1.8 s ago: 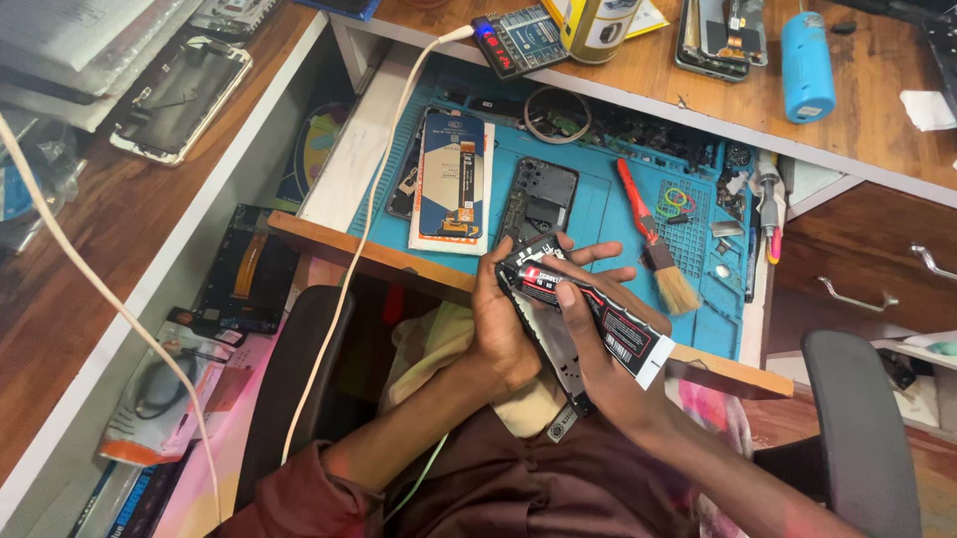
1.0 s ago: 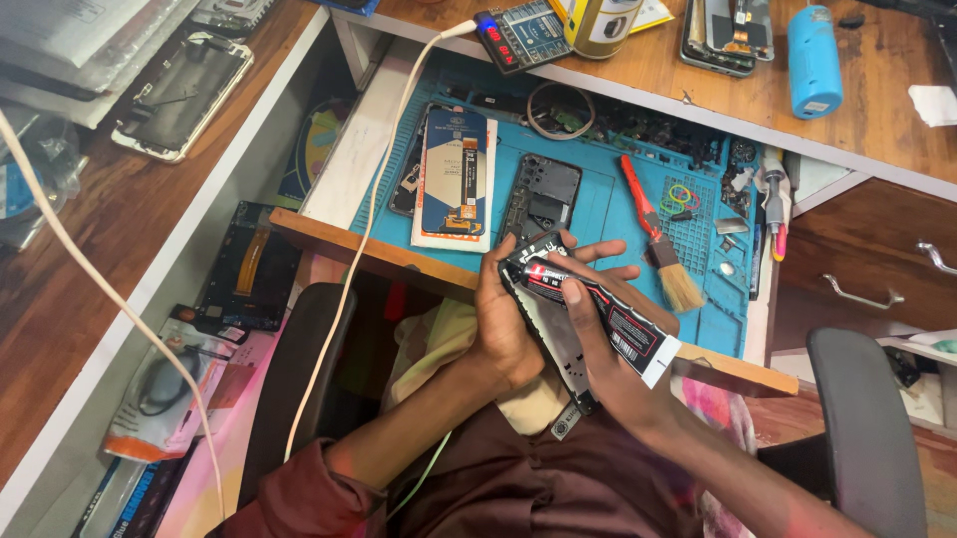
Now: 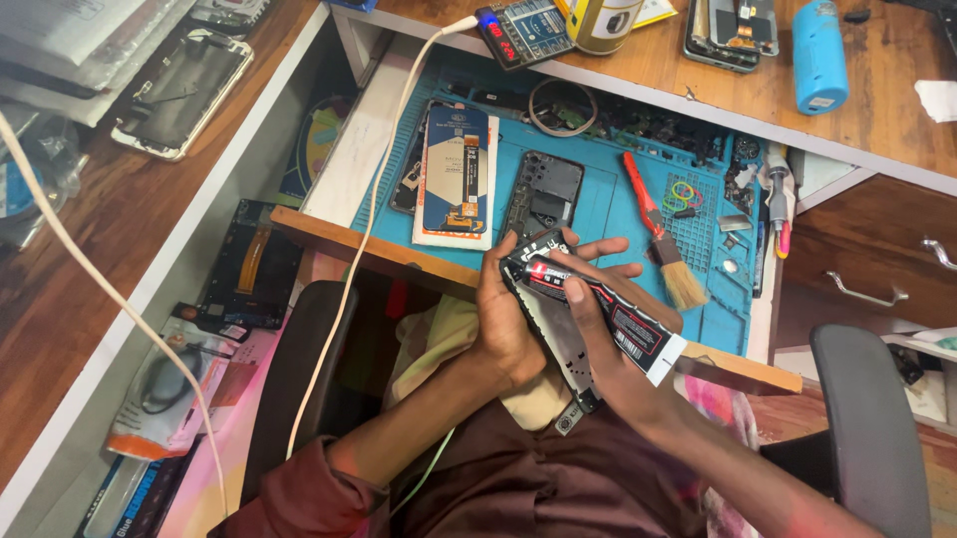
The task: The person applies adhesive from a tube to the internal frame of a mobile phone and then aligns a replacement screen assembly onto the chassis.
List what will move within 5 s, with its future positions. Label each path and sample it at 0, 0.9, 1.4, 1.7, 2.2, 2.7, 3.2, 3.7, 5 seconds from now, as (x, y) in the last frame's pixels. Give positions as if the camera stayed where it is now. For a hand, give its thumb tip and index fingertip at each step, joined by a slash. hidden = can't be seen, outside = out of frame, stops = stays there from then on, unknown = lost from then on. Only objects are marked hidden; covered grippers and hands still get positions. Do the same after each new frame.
right hand: (572, 287)/(562, 255) (572, 289)/(564, 254) (577, 285)/(569, 249) (575, 286)/(572, 251) (579, 286)/(576, 253) (587, 280)/(577, 247) (578, 285)/(575, 251) (582, 280)/(577, 245) (587, 269)/(577, 234)

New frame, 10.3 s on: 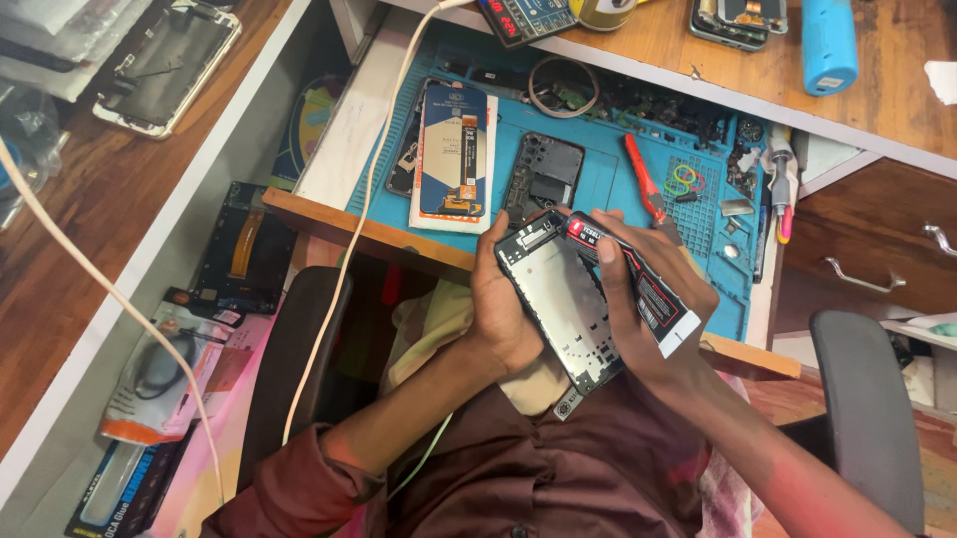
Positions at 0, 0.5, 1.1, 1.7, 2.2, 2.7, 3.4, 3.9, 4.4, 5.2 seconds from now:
black phone frame with silver inner plate: (567, 303) (540, 268) (617, 274) (601, 283) (611, 269) (606, 264) (576, 262) stops
black and red adhesive tube: (637, 278) (679, 256) (742, 209) (728, 217) (739, 214) (737, 217) (678, 274) (620, 303) (606, 311) (597, 315)
left hand: (496, 213)/(572, 212) (434, 202)/(506, 201) (468, 213)/(543, 190) (533, 206)/(615, 219) (540, 197)/(622, 215) (546, 192)/(627, 197) (540, 213)/(621, 189) (538, 209)/(609, 190) (539, 219)/(610, 194) (539, 220)/(611, 194)
right hand: (603, 243)/(606, 213) (671, 224)/(659, 201) (767, 178)/(719, 165) (749, 187)/(691, 182) (760, 176)/(688, 174) (747, 182)/(679, 182) (647, 236)/(621, 214) (584, 276)/(572, 246) (568, 284)/(557, 252) (560, 289)/(552, 255)

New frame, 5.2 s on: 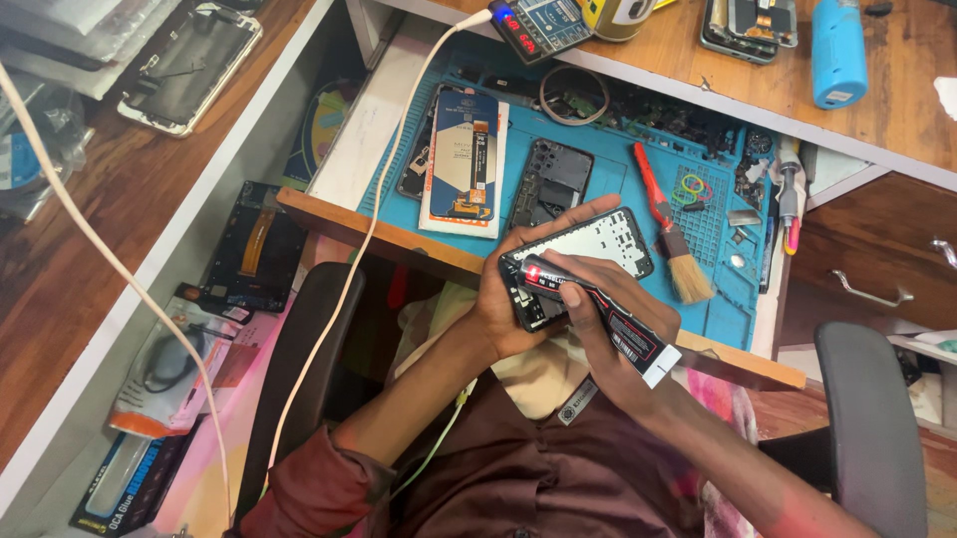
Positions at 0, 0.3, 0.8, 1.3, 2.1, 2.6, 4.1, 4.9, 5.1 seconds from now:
right hand: (565, 289)/(557, 256) (567, 292)/(559, 257) (564, 287)/(557, 256) (571, 282)/(560, 255) (574, 283)/(566, 253) (570, 283)/(563, 254) (584, 277)/(575, 248) (584, 274)/(573, 247) (576, 278)/(568, 251)

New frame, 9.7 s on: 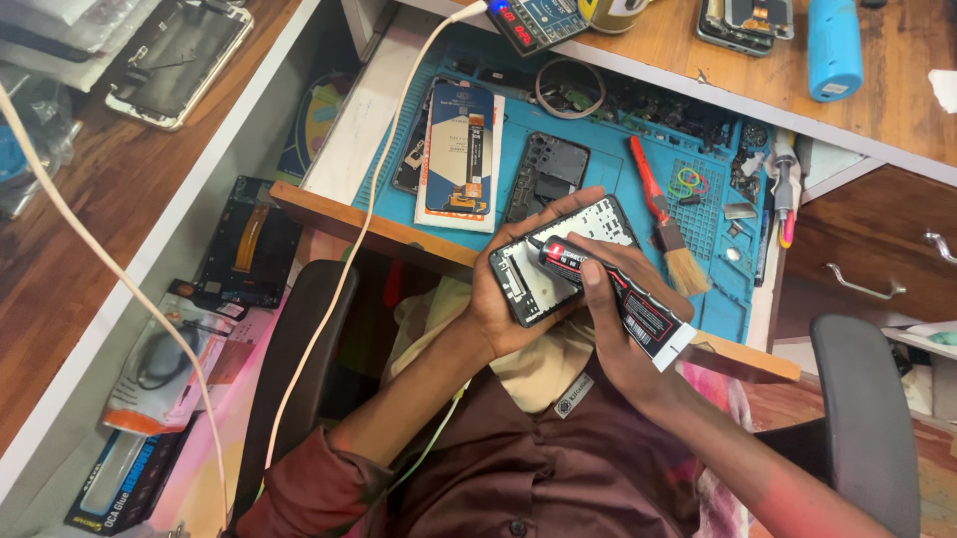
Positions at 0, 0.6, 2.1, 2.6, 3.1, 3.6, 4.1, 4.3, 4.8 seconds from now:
black and red adhesive tube: (619, 294) (625, 290) (635, 281) (637, 279) (637, 279) (641, 278) stops
right hand: (587, 265)/(580, 240) (596, 259)/(586, 234) (604, 252)/(590, 229) (606, 251)/(589, 229) (608, 253)/(592, 229) (607, 251)/(594, 226) (616, 251)/(598, 228) stops

